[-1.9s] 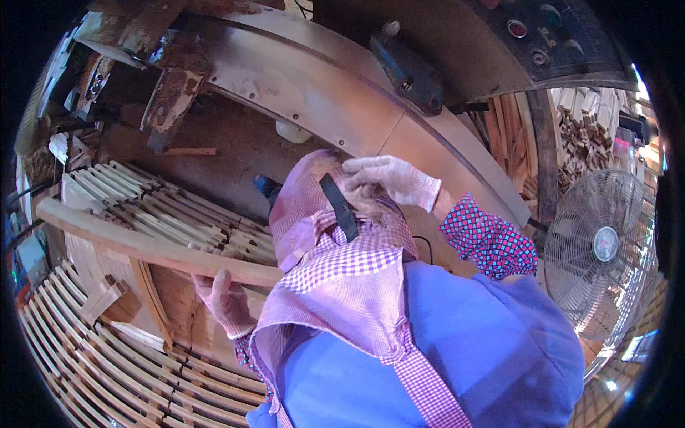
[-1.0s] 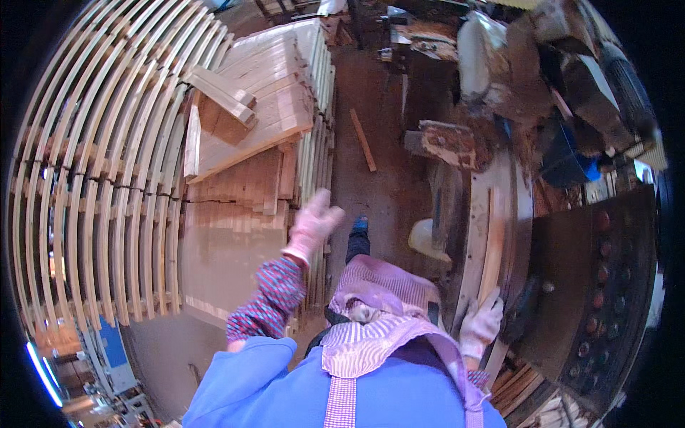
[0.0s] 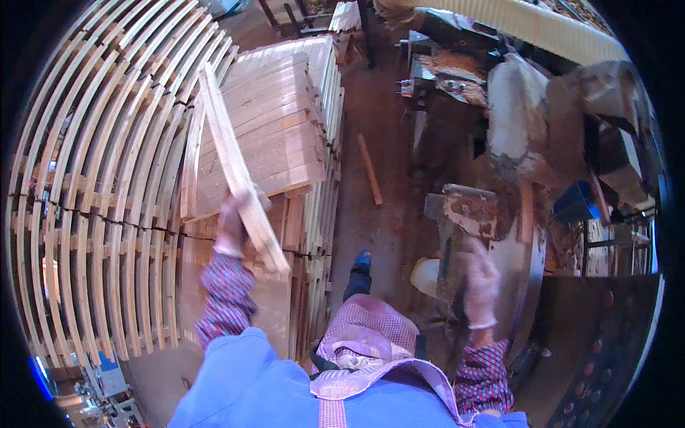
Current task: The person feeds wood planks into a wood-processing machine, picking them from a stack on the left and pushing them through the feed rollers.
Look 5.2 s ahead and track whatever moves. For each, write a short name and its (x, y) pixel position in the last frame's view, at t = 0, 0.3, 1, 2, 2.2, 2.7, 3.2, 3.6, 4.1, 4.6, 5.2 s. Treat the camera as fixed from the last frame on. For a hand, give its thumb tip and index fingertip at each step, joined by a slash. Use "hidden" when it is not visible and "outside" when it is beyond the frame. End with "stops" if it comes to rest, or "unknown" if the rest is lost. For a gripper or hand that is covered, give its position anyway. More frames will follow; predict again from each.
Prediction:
curved wooden plank: (242, 166) (387, 227) (514, 315) (538, 210) hidden hidden hidden hidden hidden hidden hidden
curved wooden plank: (240, 171) (398, 258) (471, 289) (474, 268) (489, 291) (525, 308) (539, 235) hidden hidden hidden hidden
curved wooden plank: (237, 171) (393, 260) (469, 293) (469, 268) (473, 284) (466, 285) (487, 271) (508, 332) (536, 253) hidden hidden
curved wooden plank: (234, 174) (432, 328) (492, 329) (488, 296) (487, 307) (481, 308) (493, 289) (482, 324) (470, 277) (505, 325) (524, 215)
left hand: (247, 192)/(257, 187) (386, 330)/(401, 291) (452, 322)/(446, 282) (442, 287)/(444, 275) (450, 305)/(454, 291) (445, 304)/(444, 289) (457, 303)/(460, 281) (454, 313)/(459, 297) (462, 298)/(462, 279) (249, 199)/(217, 186) (205, 180)/(207, 183)
right hand: (470, 259)/(464, 243) (378, 344)/(405, 300) (468, 386)/(489, 366) (427, 339)/(463, 306) (433, 351)/(466, 321) (478, 357)/(493, 345) (452, 333)/(474, 306) (463, 380)/(481, 368) (489, 296)/(502, 270) (468, 382)/(485, 372) (516, 237)/(523, 220)

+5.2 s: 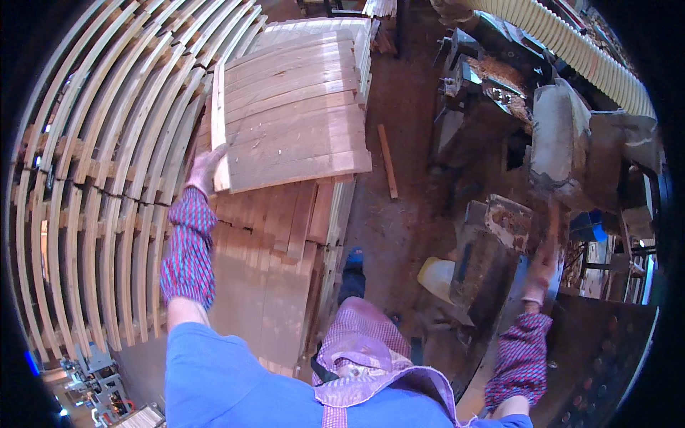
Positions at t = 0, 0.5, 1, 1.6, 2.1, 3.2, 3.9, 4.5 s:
curved wooden plank: (222, 123) (488, 319) (523, 355) (549, 275) (571, 257) hidden hidden hidden
curved wooden plank: (216, 123) (444, 298) (506, 306) (446, 242) (480, 224) (575, 270) hidden hidden
curved wooden plank: hidden hidden hidden hidden hidden (379, 286) (546, 261) (561, 234)
curved wooden plank: hidden hidden hidden hidden hidden (395, 335) (469, 309) (514, 315)
left hand: (223, 152)/(223, 155) (431, 316)/(436, 295) (471, 333)/(473, 309) (413, 310)/(419, 291) (457, 307)/(459, 276) (381, 298)/(377, 275) (436, 291)/(438, 287) (366, 217)/(356, 208)
right hand: (539, 252)/(547, 237) (458, 370)/(474, 345) (471, 401)/(484, 392) (515, 333)/(531, 326) (454, 345)/(479, 317) (439, 340)/(459, 301) (520, 303)/(533, 290) (455, 379)/(480, 364)

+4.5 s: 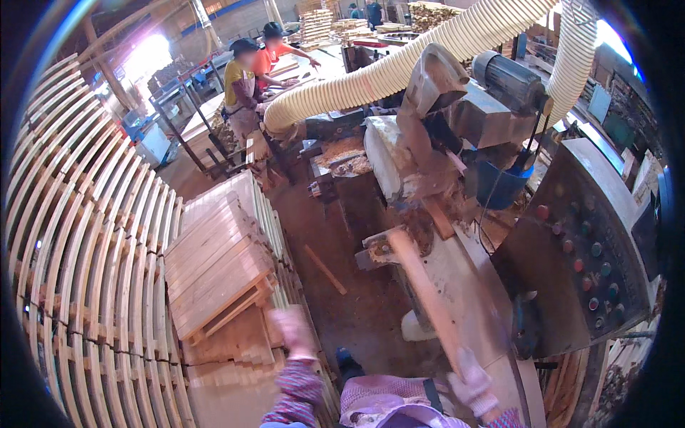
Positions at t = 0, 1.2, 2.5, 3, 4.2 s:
curved wooden plank: (430, 300) (437, 210) hidden hidden hidden
curved wooden plank: hidden (340, 306) (456, 257) (446, 230) hidden
curved wooden plank: hidden hidden (227, 303) (271, 323) (448, 225)
curved wooden plank: hidden hidden hidden (271, 329) (402, 281)
left hand: (291, 310)/(287, 309) (351, 320)/(353, 313) (215, 285)/(227, 289) (279, 324)/(285, 319) (385, 306)/(383, 300)
right hand: (451, 380)/(460, 353) (423, 383)/(429, 350) (478, 326)/(484, 307) (387, 302)/(383, 281) (439, 366)/(443, 338)

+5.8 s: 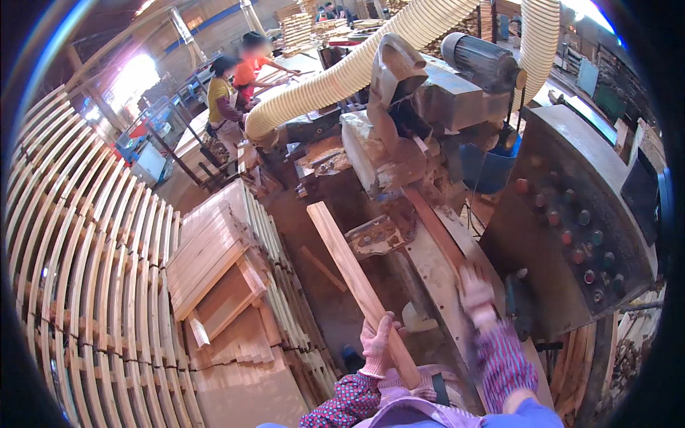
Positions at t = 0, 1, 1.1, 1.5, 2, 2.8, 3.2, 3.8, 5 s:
curved wooden plank: (361, 291) (432, 228) (434, 227) (408, 208) hidden hidden hidden hidden hidden
curved wooden plank: hidden (209, 288) (216, 284) (289, 309) (453, 261) (418, 196) hidden hidden hidden
curved wooden plank: hidden hidden hidden (283, 303) (351, 286) (457, 279) (429, 219) (410, 203) hidden
curved wooden plank: hidden hidden hidden hidden hidden (211, 273) (214, 277) (359, 298) (410, 191)
curved wooden plank: hidden hidden hidden hidden hidden hidden (217, 282) (349, 303) (465, 277)
left hand: (386, 317)/(383, 313) (219, 274)/(215, 278) (216, 273)/(225, 274) (302, 309)/(304, 304) (370, 306)/(371, 298) (242, 277)/(242, 277) (217, 270)/(223, 268) (358, 319)/(359, 313) (263, 272)/(237, 272)
right hand: (460, 283)/(464, 265) (466, 275)/(462, 256) (462, 262)/(457, 243) (346, 345)/(338, 309) (469, 328)/(475, 307) (484, 351)/(487, 332) (458, 250)/(450, 232) (406, 372)/(406, 340) (485, 345)/(491, 327)

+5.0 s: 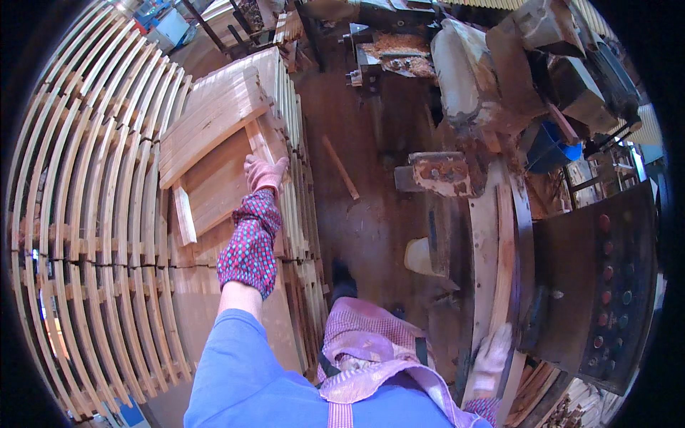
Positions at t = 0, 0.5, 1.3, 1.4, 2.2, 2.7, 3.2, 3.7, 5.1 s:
curved wooden plank: (504, 262) (505, 183) hidden hidden hidden hidden hidden hidden hidden
curved wooden plank: (263, 148) (298, 226) (507, 283) (507, 234) (499, 151) hidden hidden hidden hidden
curved wooden plank: (257, 150) (290, 234) (421, 254) (412, 251) (501, 287) (505, 189) (495, 158) hidden hidden
curved wooden plank: hidden (209, 273) (209, 273) (209, 273) (197, 223) (215, 255) (469, 270) (501, 277) hidden
curved wooden plank: hidden hidden (202, 215) (202, 215) (202, 215) (202, 215) (202, 215) (201, 219) (509, 302)
curved wooden plank: hidden hidden hidden hidden (196, 212) (196, 212) (196, 212) (202, 206) (457, 284)
curved wooden plank: hidden hidden (204, 189) (204, 189) (204, 189) (204, 189) (204, 189) (204, 189) (457, 264)
left hand: (284, 164)/(249, 157) (313, 255)/(315, 251) (431, 336)/(436, 300) (427, 331)/(432, 294) (235, 232)/(221, 240) (277, 260)/(266, 246) (249, 219)/(237, 222) (220, 228)/(230, 223) (437, 292)/(434, 266)
right hand: (490, 339)/(504, 326) (504, 210)/(511, 190) (486, 351)/(497, 338) (499, 306)/(509, 291) (488, 352)/(499, 338) (503, 233)/(511, 215) (459, 358)/(483, 334) (497, 361)/(512, 342) (471, 373)/(491, 359)

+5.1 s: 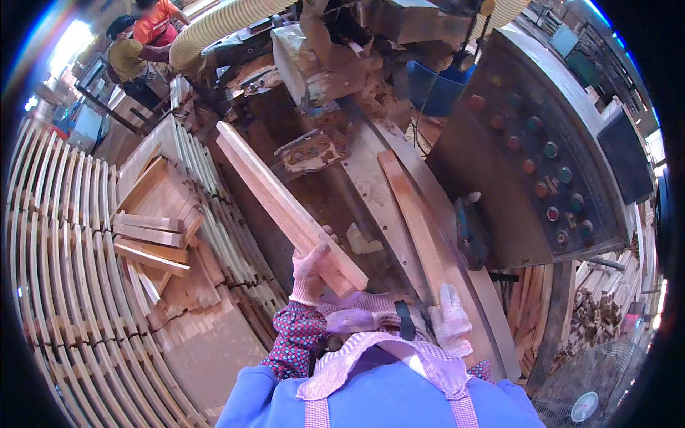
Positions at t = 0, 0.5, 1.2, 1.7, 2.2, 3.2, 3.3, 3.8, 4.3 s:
curved wooden plank: (416, 225) (367, 137) hidden hidden hidden hidden hidden hidden hidden
curved wooden plank: (285, 217) (268, 195) (374, 154) (347, 134) hidden hidden hidden hidden hidden
curved wooden plank: (293, 207) (280, 184) (251, 201) (271, 187) (381, 169) hidden hidden hidden hidden
curved wooden plank: (152, 251) (152, 251) (152, 251) (152, 251) (153, 251) (268, 226) (345, 214) (375, 142) (348, 117)
curved wooden plank: (151, 260) (151, 260) (151, 260) (151, 260) (150, 260) (235, 243) (244, 238) (245, 223) (349, 203)
left hand: (327, 245)/(322, 228) (333, 233)/(327, 217) (307, 236)/(305, 231) (339, 241)/(322, 219) (171, 253)/(159, 272) (267, 252)/(258, 241) (275, 243)/(267, 237) (275, 240)/(267, 232) (230, 227)/(203, 222)
right hand: (432, 311)/(445, 288) (365, 200)/(367, 174) (420, 211)/(421, 192) (345, 276)/(344, 236) (426, 239)/(430, 219) (356, 303)/(347, 262) (410, 304)/(407, 275) (403, 188)/(397, 170) (397, 293)/(402, 261)

